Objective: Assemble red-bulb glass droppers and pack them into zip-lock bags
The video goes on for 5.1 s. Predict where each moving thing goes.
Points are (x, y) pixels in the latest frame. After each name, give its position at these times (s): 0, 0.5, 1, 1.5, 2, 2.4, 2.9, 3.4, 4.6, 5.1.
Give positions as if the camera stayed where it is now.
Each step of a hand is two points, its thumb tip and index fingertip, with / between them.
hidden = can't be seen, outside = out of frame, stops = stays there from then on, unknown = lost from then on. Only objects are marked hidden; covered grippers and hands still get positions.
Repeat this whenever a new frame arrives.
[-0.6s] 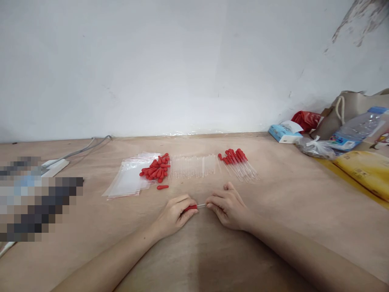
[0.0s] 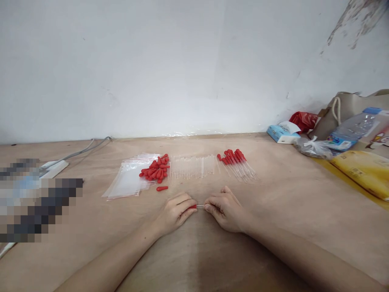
red rubber bulb: (193, 207) (221, 160) (222, 160) hidden hidden hidden hidden hidden hidden hidden
clear glass dropper tube: (204, 206) (227, 168) hidden hidden hidden hidden hidden hidden hidden hidden
red rubber bulb: (162, 188) (162, 188) (162, 188) (163, 187) (164, 187) (187, 191) (186, 193) (190, 203) (228, 160) (229, 160)
clear glass dropper tube: hidden hidden hidden hidden (215, 158) (210, 180) (202, 193) (204, 200) (233, 169) hidden
left hand: (194, 208)/(199, 207) (186, 196)/(188, 185) (186, 197)/(189, 190) (184, 194)/(185, 188) (165, 186)/(165, 186) (189, 193)/(192, 185) (190, 195)/(193, 194) (193, 205)/(196, 206) (186, 197)/(187, 192) (185, 197)/(187, 194)
right hand: (207, 205)/(207, 212) (227, 166)/(229, 173) (226, 163)/(230, 170) (220, 162)/(223, 169) (219, 160)/(220, 165) (218, 186)/(211, 180) (211, 197)/(205, 194) (211, 198)/(207, 200) (232, 162)/(233, 167) (227, 162)/(233, 171)

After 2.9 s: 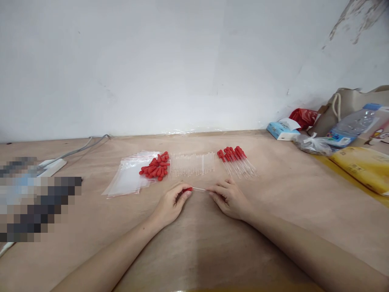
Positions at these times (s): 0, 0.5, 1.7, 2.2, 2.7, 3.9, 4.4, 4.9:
red rubber bulb: (187, 190) (190, 200) (228, 157) (229, 157) hidden hidden hidden hidden
clear glass dropper tube: (202, 190) (204, 197) (234, 166) hidden hidden hidden hidden hidden
red rubber bulb: hidden hidden hidden hidden hidden (157, 173) (194, 188) (191, 193)
clear glass dropper tube: hidden hidden hidden hidden hidden (217, 180) (208, 189) (206, 194)
left hand: (190, 192)/(194, 191) (194, 202)/(197, 203) (186, 194)/(188, 189) (186, 194)/(188, 192) (186, 195)/(188, 192) (162, 175)/(162, 169) (192, 194)/(195, 187) (194, 195)/(197, 193)
right hand: (212, 194)/(205, 191) (212, 195)/(208, 197) (233, 159)/(233, 164) (228, 160)/(233, 168) (215, 159)/(219, 164) (221, 182)/(222, 184) (214, 193)/(209, 190) (211, 200)/(206, 198)

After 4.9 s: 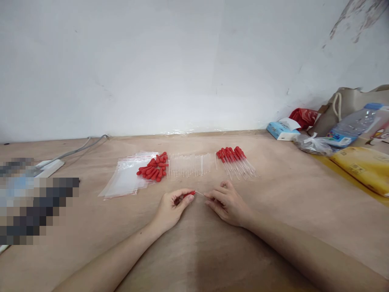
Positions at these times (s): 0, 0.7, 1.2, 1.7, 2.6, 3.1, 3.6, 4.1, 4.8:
red rubber bulb: (190, 194) (191, 203) (191, 198) (242, 156) hidden hidden hidden hidden hidden
red rubber bulb: hidden hidden hidden hidden hidden hidden hidden (173, 180) (186, 191)
clear glass dropper tube: hidden hidden hidden hidden hidden (215, 171) (212, 176) (212, 176) (202, 191)
left hand: (193, 196)/(196, 194) (196, 204)/(200, 204) (191, 200)/(197, 196) (188, 197)/(192, 194) (170, 178)/(166, 176) (161, 173)/(156, 175) (154, 175)/(156, 178) (172, 185)/(178, 174) (190, 194)/(191, 193)
right hand: (210, 201)/(205, 199) (211, 200)/(206, 202) (208, 200)/(205, 202) (240, 158)/(240, 162) (220, 162)/(219, 166) (221, 176)/(224, 179) (222, 182)/(222, 186) (222, 181)/(217, 181) (212, 195)/(209, 197)

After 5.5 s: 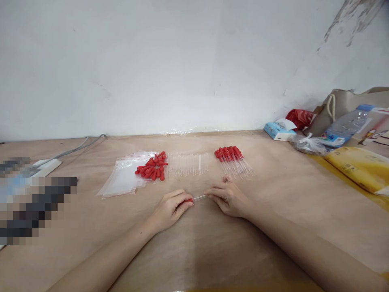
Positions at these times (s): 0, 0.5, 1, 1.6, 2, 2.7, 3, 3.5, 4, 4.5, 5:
red rubber bulb: (189, 200) (188, 202) (202, 167) (213, 155) stops
clear glass dropper tube: (202, 196) (201, 200) (211, 177) (216, 163) hidden hidden hidden hidden hidden hidden hidden
red rubber bulb: hidden hidden hidden hidden hidden hidden (183, 193) (186, 193) (187, 200) (189, 203) (210, 166)
clear glass dropper tube: hidden hidden hidden hidden hidden (210, 158) (211, 179) (201, 193) (201, 198) (202, 202) (218, 177)
left hand: (191, 202)/(194, 203) (192, 204)/(194, 206) (183, 194)/(185, 183) (184, 194)/(186, 191) (184, 194)/(186, 190) (164, 178)/(159, 179) (182, 196)/(184, 191) (188, 195)/(192, 193) (190, 200)/(194, 202) (193, 206)/(195, 206) (185, 196)/(187, 190)
right hand: (212, 195)/(206, 197) (207, 199)/(208, 206) (215, 180)/(217, 187) (215, 162)/(220, 168) (209, 160)/(211, 162) (213, 165)/(214, 166) (218, 185)/(210, 180) (210, 198)/(205, 196) (211, 197)/(203, 198) (208, 201)/(206, 205) (219, 180)/(220, 186)

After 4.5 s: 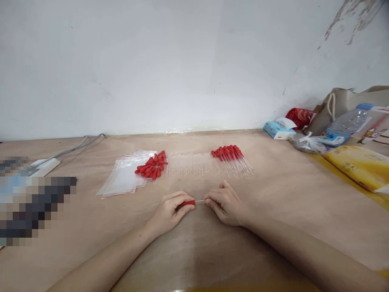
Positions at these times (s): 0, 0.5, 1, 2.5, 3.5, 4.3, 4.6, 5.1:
red rubber bulb: (189, 203) (210, 165) (220, 156) hidden hidden hidden hidden hidden
clear glass dropper tube: (202, 201) (218, 176) hidden hidden hidden hidden hidden hidden
red rubber bulb: hidden hidden hidden hidden (184, 191) (187, 197) (187, 198) (198, 169)
clear glass dropper tube: hidden hidden hidden (218, 168) (199, 189) (200, 194) (200, 196) (208, 176)
left hand: (193, 205)/(196, 205) (185, 195)/(187, 189) (186, 196)/(190, 193) (166, 162)/(166, 166) (187, 192)/(191, 189) (190, 199)/(193, 198) (190, 200)/(194, 199) (186, 193)/(184, 176)
right hand: (209, 201)/(207, 205) (219, 179)/(221, 185) (218, 159)/(222, 165) (223, 175)/(219, 169) (207, 191)/(201, 188) (207, 195)/(203, 198) (205, 195)/(201, 198) (213, 178)/(214, 182)

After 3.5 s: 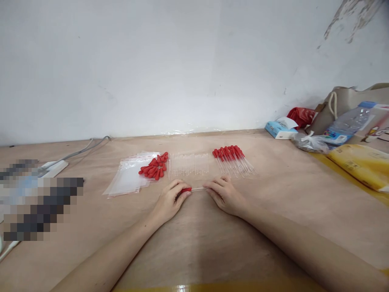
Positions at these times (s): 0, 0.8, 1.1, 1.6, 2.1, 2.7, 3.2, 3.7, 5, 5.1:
red rubber bulb: (186, 190) (189, 196) (190, 197) (199, 169) (211, 155) stops
clear glass dropper tube: (201, 188) (202, 194) (202, 195) (210, 176) (215, 163) hidden hidden hidden hidden hidden
clear glass dropper tube: hidden hidden hidden hidden hidden hidden (214, 166) (219, 173) (204, 191) (204, 192)
left hand: (189, 191)/(193, 189) (192, 198)/(195, 198) (192, 199)/(196, 199) (188, 193)/(186, 176) (188, 193)/(189, 182) (189, 193)/(191, 189) (154, 156)/(152, 156) (157, 156)/(154, 159) (193, 194)/(196, 195) (194, 196)/(197, 197)
right hand: (209, 190)/(203, 188) (209, 194)/(205, 197) (207, 195)/(203, 197) (214, 178)/(216, 182) (214, 160)/(215, 161) (207, 163)/(209, 165) (218, 170)/(218, 172) (224, 177)/(221, 175) (210, 192)/(207, 195) (211, 191)/(207, 194)

